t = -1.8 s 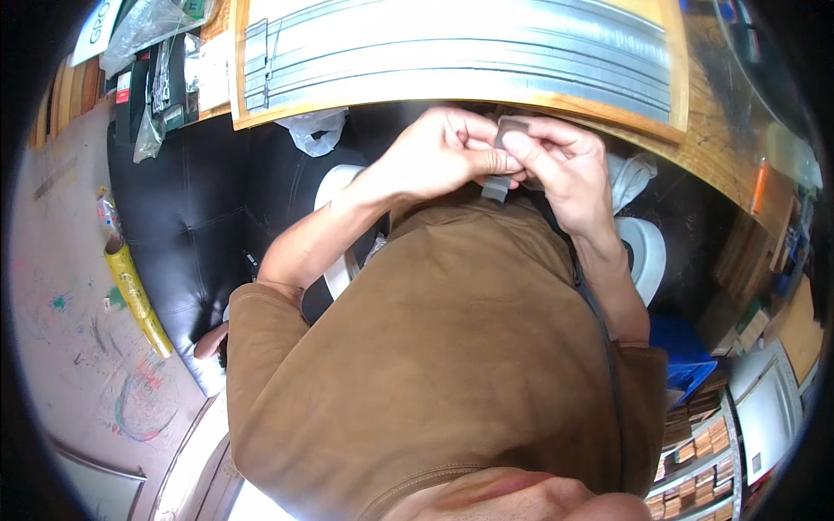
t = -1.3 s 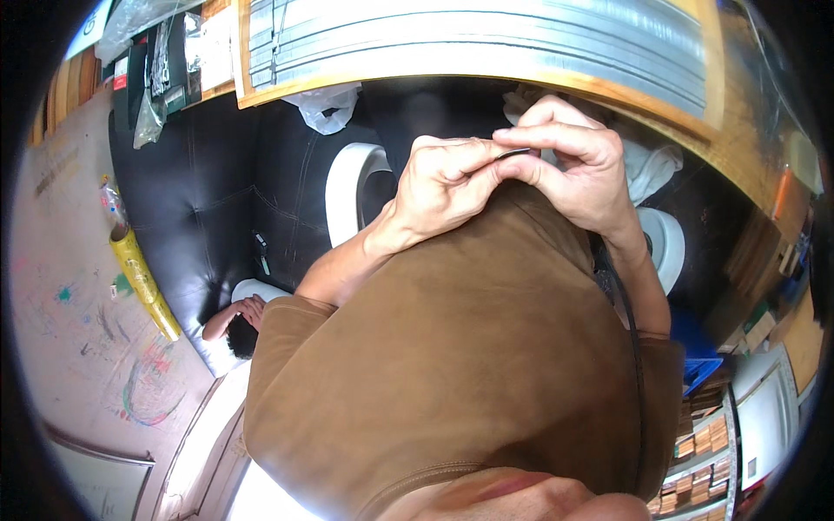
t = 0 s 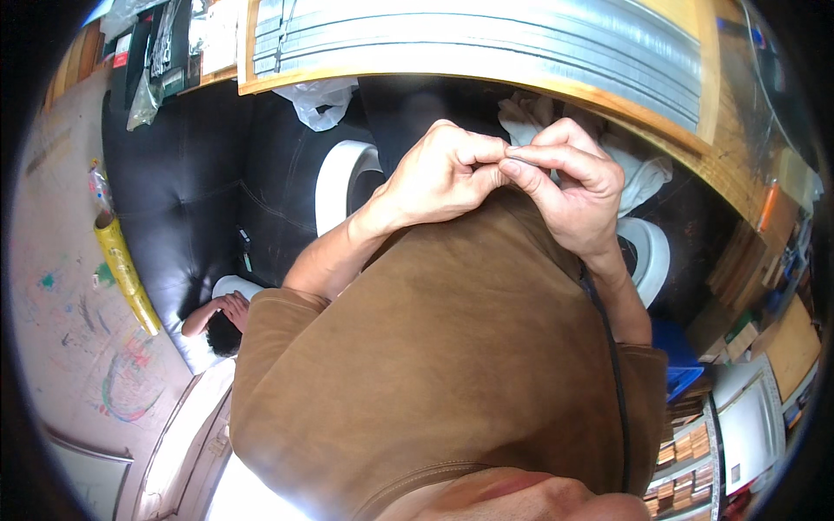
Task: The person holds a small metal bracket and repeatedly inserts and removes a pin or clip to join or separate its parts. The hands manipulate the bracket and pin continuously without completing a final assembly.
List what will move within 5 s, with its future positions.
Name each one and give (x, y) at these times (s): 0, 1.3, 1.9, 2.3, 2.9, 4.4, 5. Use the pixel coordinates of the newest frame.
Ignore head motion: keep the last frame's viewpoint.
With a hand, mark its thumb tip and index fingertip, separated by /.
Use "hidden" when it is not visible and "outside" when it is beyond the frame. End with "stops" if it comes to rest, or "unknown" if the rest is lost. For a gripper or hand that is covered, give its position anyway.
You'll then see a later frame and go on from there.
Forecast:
stack of thin metal needles: hidden hidden hidden hidden (514, 150) (549, 158) (531, 181)
left hand: (511, 171)/(505, 175) (514, 166)/(516, 156) (512, 168)/(516, 158) (517, 168)/(512, 165) (522, 168)/(522, 158) (568, 185)/(582, 168) (549, 186)/(544, 188)
right hand: (509, 167)/(511, 152) (510, 161)/(509, 142) (509, 162)/(510, 147) (507, 163)/(508, 144) (515, 160)/(517, 146) (737, 199)/(740, 192) (542, 150)/(538, 143)

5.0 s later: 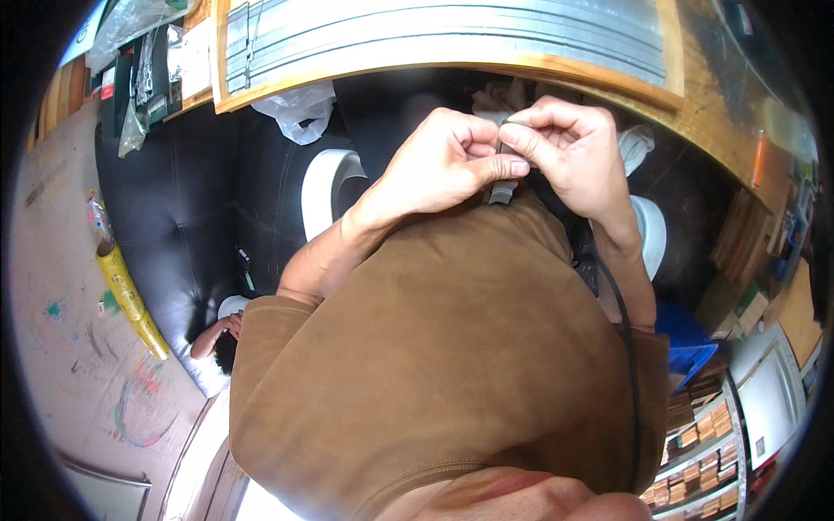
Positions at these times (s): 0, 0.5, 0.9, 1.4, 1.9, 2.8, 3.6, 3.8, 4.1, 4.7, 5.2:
stack of thin metal needles: (503, 163) (510, 163) (489, 132) (494, 133) (510, 139) (644, 157) (533, 155) stops
left hand: (522, 165)/(518, 169) (525, 152)/(529, 146) (496, 119)/(504, 117) (497, 117)/(507, 111) (522, 146)/(526, 121) (575, 131)/(584, 122) (541, 103)/(553, 122) (553, 121)/(559, 131) (540, 111)/(554, 125) (521, 132)/(552, 120) (547, 131)/(555, 124)
right hand: (509, 130)/(505, 124) (505, 116)/(502, 106) (504, 196)/(505, 176) (507, 195)/(508, 184) (508, 205)/(503, 192) (593, 188)/(597, 185) (521, 209)/(518, 205) (521, 209)/(518, 206) (516, 208)/(515, 202) (515, 204)/(515, 199) (513, 209)/(510, 205)

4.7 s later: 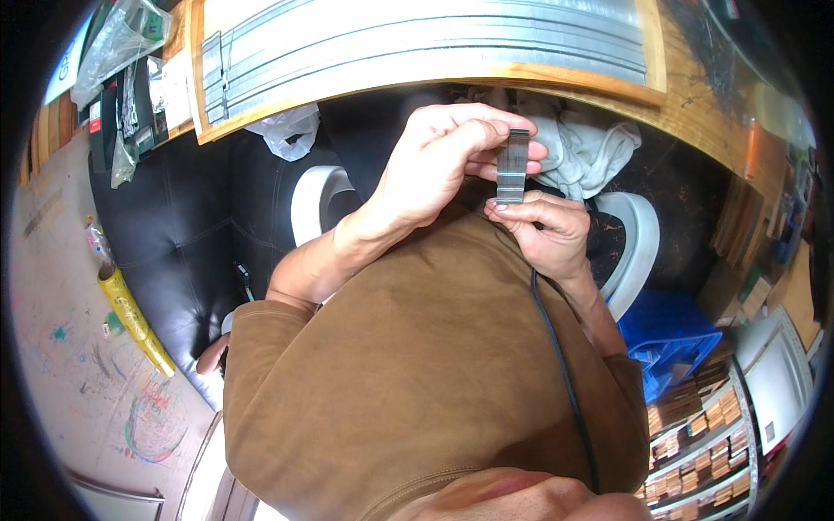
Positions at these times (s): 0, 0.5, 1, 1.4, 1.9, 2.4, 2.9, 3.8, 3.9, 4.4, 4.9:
stack of thin metal needles: (512, 165) (510, 169) (507, 140) (504, 143) (504, 161) (505, 152) (497, 174) (489, 189) (488, 180) (492, 150) (489, 160)
left hand: (497, 142)/(528, 127) (523, 140)/(532, 131) (522, 132)/(530, 129) (525, 139)/(528, 139) (521, 153)/(529, 155) (521, 136)/(533, 137) (516, 165)/(524, 165) (505, 179)/(515, 177) (504, 172)/(514, 170) (505, 132)/(520, 129) (508, 151)/(515, 151)
right hand: (499, 213)/(498, 209) (497, 218)/(493, 214) (489, 201)/(486, 193) (522, 183)/(527, 176) (509, 124)/(493, 115) (515, 115)/(499, 114) (509, 143)/(490, 129) (489, 152)/(475, 138) (491, 144)/(477, 133) (503, 109)/(484, 103) (501, 123)/(486, 120)

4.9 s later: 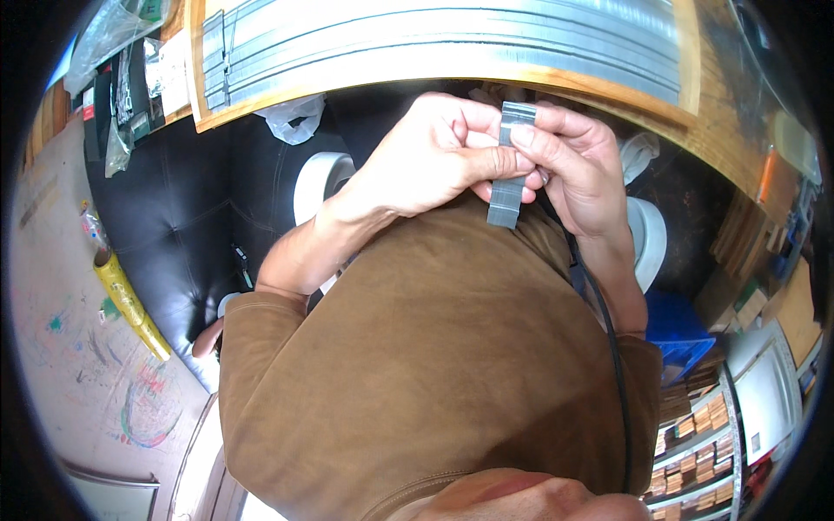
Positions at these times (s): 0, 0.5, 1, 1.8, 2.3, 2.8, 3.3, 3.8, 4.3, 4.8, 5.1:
stack of thin metal needles: (511, 164) (507, 178) (506, 180) stops
left hand: (533, 157)/(538, 156) (526, 168)/(534, 166) (526, 170)/(532, 171) (522, 174)/(532, 164) stops
right hand: (526, 126)/(510, 121) (522, 139)/(508, 136) (520, 141)/(506, 138) (522, 145)/(518, 111) (520, 151)/(513, 120) (518, 150)/(514, 120) (520, 148)/(516, 122) (521, 148)/(518, 123) (522, 147)/(520, 122) (523, 149)/(516, 140) (519, 146)/(512, 143)

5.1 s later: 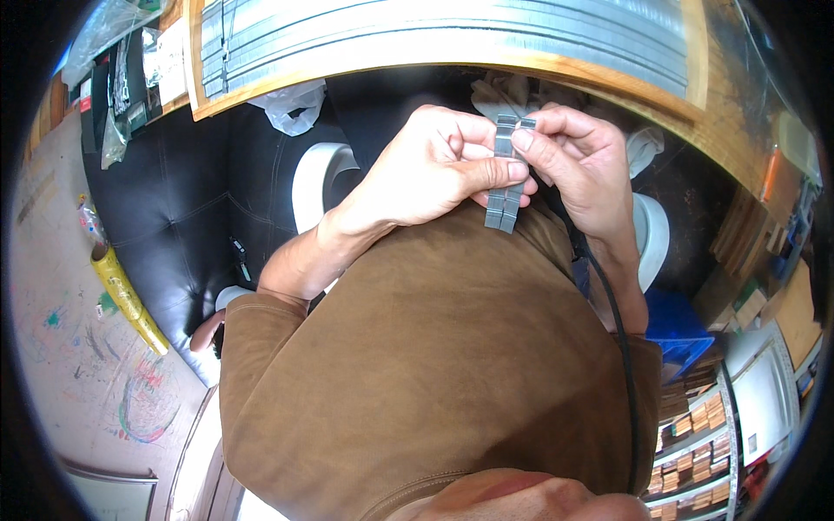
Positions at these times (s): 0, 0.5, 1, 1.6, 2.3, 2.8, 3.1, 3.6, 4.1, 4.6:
stack of thin metal needles: (507, 175) (506, 175) (508, 176) (508, 177) (495, 160) (512, 161) (530, 168) (487, 154) (439, 147) (503, 156)
left hand: (525, 169)/(536, 161) (520, 171)/(532, 165) (526, 168)/(536, 166) (525, 170)/(532, 166) (518, 153)/(524, 144) (532, 156)/(540, 151) (542, 172)/(555, 163) (505, 151)/(509, 151) (452, 141)/(463, 133) (517, 143)/(525, 142)
right hand: (524, 136)/(517, 132) (522, 137)/(514, 135) (523, 134)/(514, 132) (523, 134)/(515, 132) (576, 139)/(569, 134) (702, 159)/(695, 160) (549, 139)/(542, 140) unknown

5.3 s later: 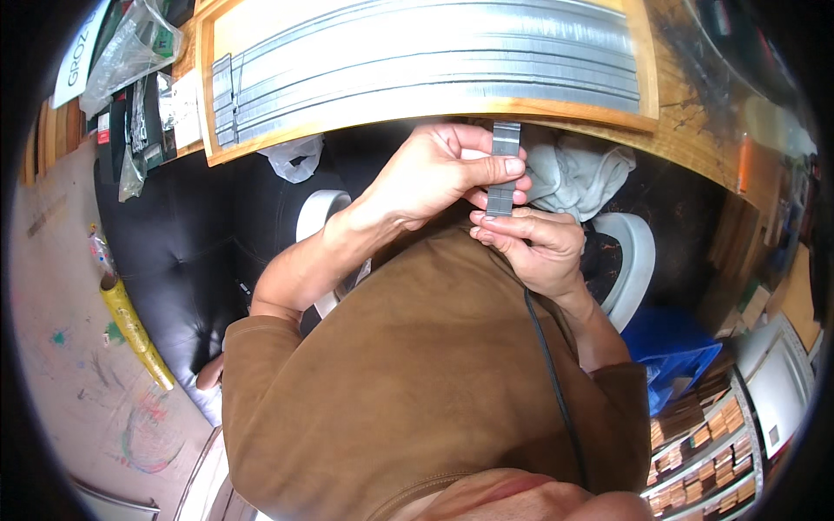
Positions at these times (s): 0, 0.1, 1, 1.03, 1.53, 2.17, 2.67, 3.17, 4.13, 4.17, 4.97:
stack of thin metal needles: (503, 169) (503, 168) (496, 179) (496, 177) (488, 206) (488, 206) (487, 206) (488, 205) (482, 203) (483, 202) (489, 207)
left hand: (516, 165)/(521, 161) (515, 169)/(521, 163) (506, 165)/(519, 164) (506, 164)/(519, 163) (504, 197)/(511, 195) (503, 195)/(511, 194) (504, 199)/(510, 197) (505, 197)/(513, 196) (503, 193)/(510, 188) (503, 193)/(510, 189) (504, 200)/(513, 198)
right hand: (487, 230)/(483, 218) (488, 230)/(484, 218) (507, 138)/(494, 141) (507, 138)/(494, 141) (502, 173)/(491, 149) (501, 175)/(497, 149) (502, 174)/(499, 148) (506, 171)/(501, 150) (753, 168)/(740, 146) (750, 169)/(737, 148) (498, 174)/(491, 167)

